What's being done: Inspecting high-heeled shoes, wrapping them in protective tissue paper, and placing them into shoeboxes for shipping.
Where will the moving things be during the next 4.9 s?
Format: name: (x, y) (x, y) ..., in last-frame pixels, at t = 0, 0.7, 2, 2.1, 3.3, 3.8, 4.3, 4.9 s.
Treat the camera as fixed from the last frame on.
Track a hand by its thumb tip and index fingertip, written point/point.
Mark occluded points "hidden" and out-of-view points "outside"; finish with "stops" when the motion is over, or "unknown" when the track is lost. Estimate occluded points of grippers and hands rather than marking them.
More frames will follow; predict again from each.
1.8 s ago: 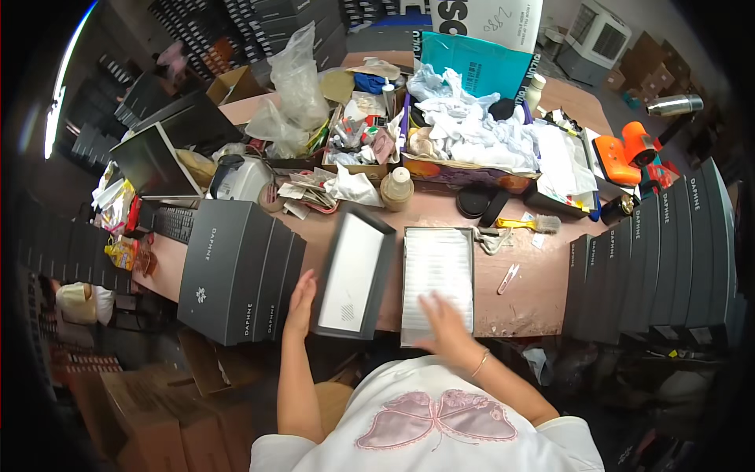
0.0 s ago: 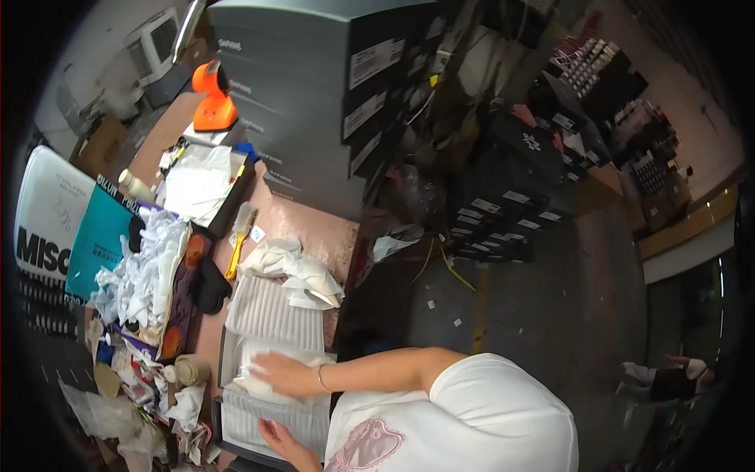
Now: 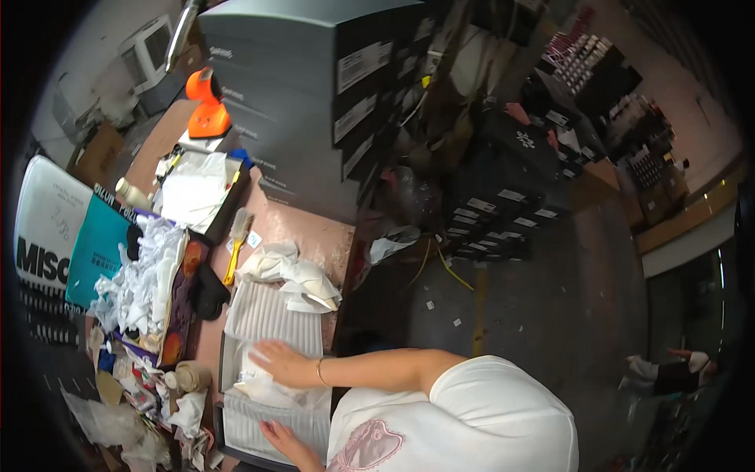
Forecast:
cream high-heeled shoe: hidden (283, 367) (283, 394) (280, 383) (302, 406) (306, 404) (302, 406) (312, 410)
white tissue shoe bag: (271, 375) (268, 374) (252, 441) (256, 431) (224, 411) stops
crumpled white paper stuffing: hidden hidden hidden hidden hidden hidden (287, 409) (255, 357)
left hand: (270, 425)/(270, 419) (271, 392)/(267, 390) (253, 438)/(258, 423) (253, 440)/(257, 426) (275, 429)/(282, 402) (275, 428)/(278, 403) (281, 433)/(283, 411) (281, 437)/(285, 410)
right hand: (281, 380)/(264, 371) (284, 347)/(269, 327) (288, 384)/(268, 363) (286, 376)/(269, 353) (284, 411)/(268, 405) (288, 419)/(266, 405) (291, 427)/(277, 410) (292, 414)/(288, 412)

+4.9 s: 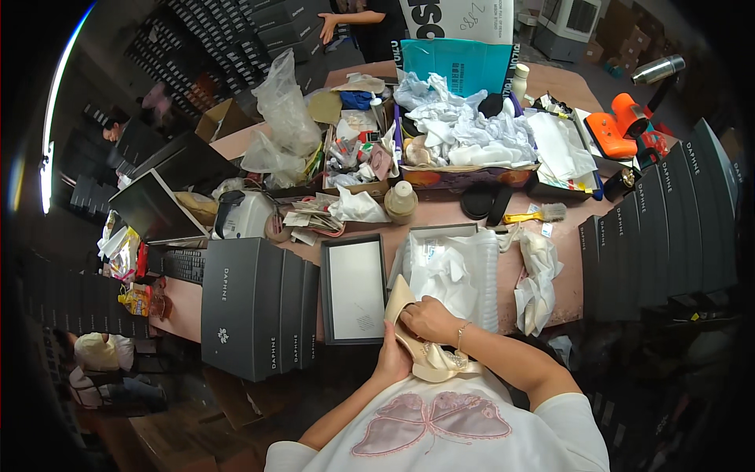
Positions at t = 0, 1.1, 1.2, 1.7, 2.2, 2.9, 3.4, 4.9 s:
cream high-heeled shoe: (413, 336) (407, 342) (405, 341) (406, 337) (412, 330) (427, 334) (422, 330) (429, 334)
white toe-shaper insert: hidden (449, 245) (449, 245) (449, 245) (449, 245) (415, 317) hidden hidden
crumpled white paper stuffing: (452, 267) (452, 267) (452, 267) (452, 267) (452, 267) (452, 267) (452, 267) (420, 309)
left hand: (384, 319)/(409, 313) (387, 280)/(388, 277) (386, 278)/(389, 276) (385, 281)/(393, 274) (384, 291)/(402, 287) (392, 315)/(422, 306) (393, 313)/(418, 304) (409, 316)/(427, 313)
right hand: (410, 322)/(412, 318) (366, 326)/(366, 307) (368, 325)/(370, 295) (370, 326)/(375, 300) (422, 322)/(417, 338) (423, 317)/(425, 309) (410, 323)/(411, 313) (421, 323)/(425, 310)

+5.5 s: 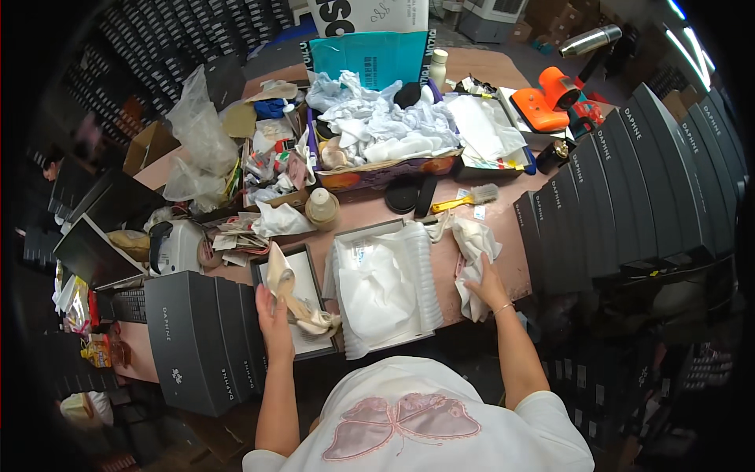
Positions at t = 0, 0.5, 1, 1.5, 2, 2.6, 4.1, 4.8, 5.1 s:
cream high-heeled shoe: (474, 267) (369, 295) (397, 290) (492, 243) (378, 334) (383, 318) (345, 327) (385, 346) (374, 342)
white tissue shoe bag: (474, 262) (367, 292) (389, 285) (386, 271) (390, 266) stops
left hand: (281, 296)/(269, 285) (373, 305)/(378, 290) (327, 269)/(337, 265) (405, 298)/(404, 288) (368, 295)/(406, 317) (356, 302)/(385, 297) (346, 319)/(366, 319) (412, 351)/(404, 328) (392, 347)/(389, 334)
right hand: (471, 281)/(482, 255) (418, 314)/(417, 287) (416, 332)/(409, 308) (491, 303)/(496, 277) (420, 307)/(403, 291) (381, 309)/(383, 294) (376, 284)/(371, 263) (386, 305)/(380, 280) (377, 274)/(366, 258)

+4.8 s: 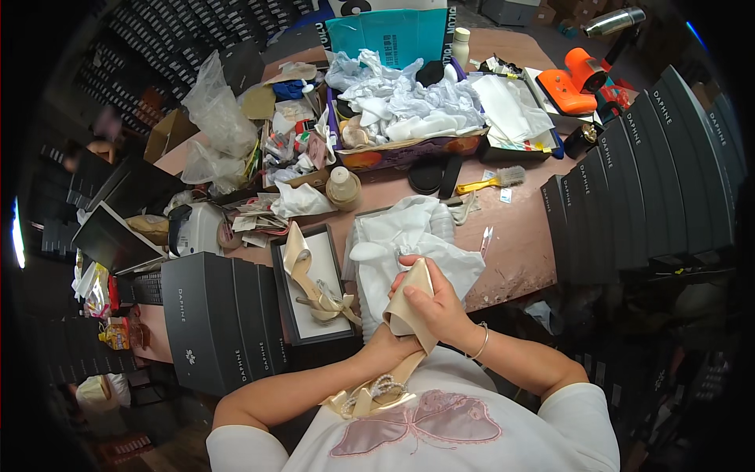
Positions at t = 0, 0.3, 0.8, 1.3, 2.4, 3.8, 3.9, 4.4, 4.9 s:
cream high-heeled shoe: (403, 333) (393, 328) (392, 318) (380, 308) (388, 307) (396, 324) (396, 323) (387, 319) (357, 324)
white toe-shaper insert: hidden hidden hidden hidden (410, 261) (411, 256) (415, 252) (377, 308) (346, 311)
crumpled white paper stuffing: hidden hidden (379, 296) (414, 254) (376, 248) (376, 248) (376, 248) (376, 248) (375, 242)
left hand: (432, 339)/(425, 314) (412, 333)/(409, 320) (368, 286)/(398, 286) (344, 290)/(385, 288) (359, 302)/(384, 294) (367, 300)/(389, 291) (366, 304)/(389, 297) (384, 317)/(384, 302) (351, 314)/(369, 312)
right hand: (406, 289)/(402, 263) (399, 257)/(388, 240) (399, 309)/(389, 289) (431, 266)/(426, 250) (353, 305)/(369, 297) (424, 269)/(415, 258) (423, 259)/(416, 248) (394, 315)/(383, 299) (383, 251)/(390, 241)

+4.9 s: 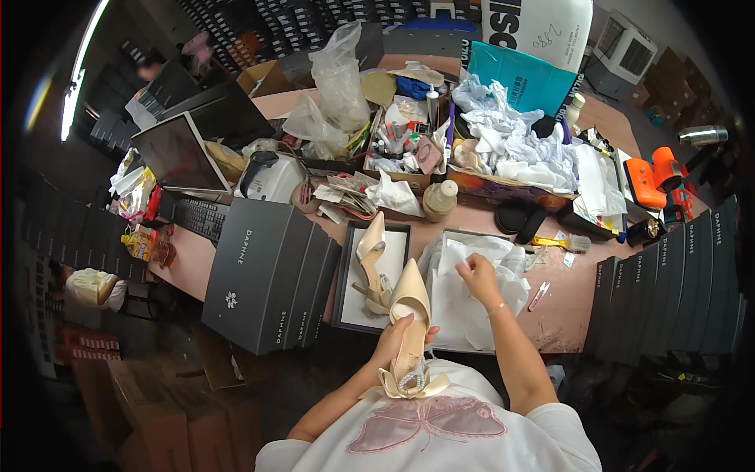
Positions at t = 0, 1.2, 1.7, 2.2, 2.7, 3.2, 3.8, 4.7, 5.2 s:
cream high-heeled shoe: (373, 267) (373, 267) (373, 267) (373, 267) (374, 273) (416, 276) (429, 287) (459, 312) (428, 337)
cream high-heeled shoe: (410, 327) (437, 331) (451, 331) (446, 296) (471, 314) (476, 284) (471, 290) (552, 305) (556, 309)
crumpled white paper stuffing: (454, 258) (433, 310) (453, 308) (449, 272) (455, 287) hidden hidden hidden hidden
left hand: (410, 316)/(425, 320) (424, 310)/(441, 313) (441, 309)/(461, 321) (443, 276)/(463, 283) (368, 281)/(378, 275) (411, 306)/(414, 299) (424, 306)/(433, 301) (451, 276)/(471, 287) (457, 375)/(453, 364)
right hand: (456, 269)/(464, 262) (435, 322)/(440, 309) (457, 308)/(465, 290) (460, 325)/(447, 306) (465, 336)/(471, 314) (467, 317)/(462, 309) (467, 319)/(461, 322) (553, 300)/(551, 294) (476, 381)/(458, 343)

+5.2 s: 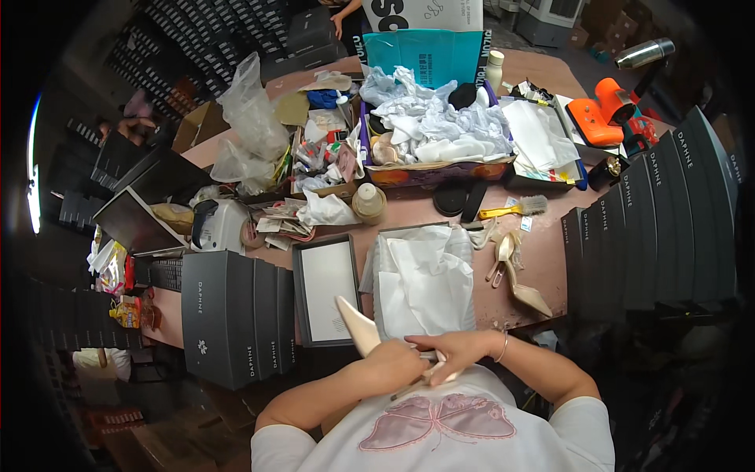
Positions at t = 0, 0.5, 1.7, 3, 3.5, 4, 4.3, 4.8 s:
cream high-heeled shoe: (375, 345) (508, 305) (403, 405) (391, 354) (349, 327) (491, 342) (521, 310) (433, 305)
white tissue shoe bag: hidden hidden (408, 287) (408, 287) (408, 287) (408, 287) (421, 295) (354, 257)
white tissue shoe bag: (425, 283) (429, 278) (374, 369) (391, 346) (349, 329) (492, 340) (522, 308) (433, 303)
left hand: (418, 374)/(413, 364) (405, 250)/(399, 244) (383, 405)/(388, 401) (362, 366)/(353, 337) (346, 360)/(343, 326) (436, 311)/(444, 285) (413, 269)/(420, 263) (397, 304)/(392, 304)
right hand: (436, 378)/(414, 342) (516, 361)/(494, 334) (419, 373)/(398, 362) (418, 356)/(410, 340) (378, 373)/(370, 369) (498, 352)/(497, 332) (517, 335)/(516, 311) (459, 299)/(476, 270)

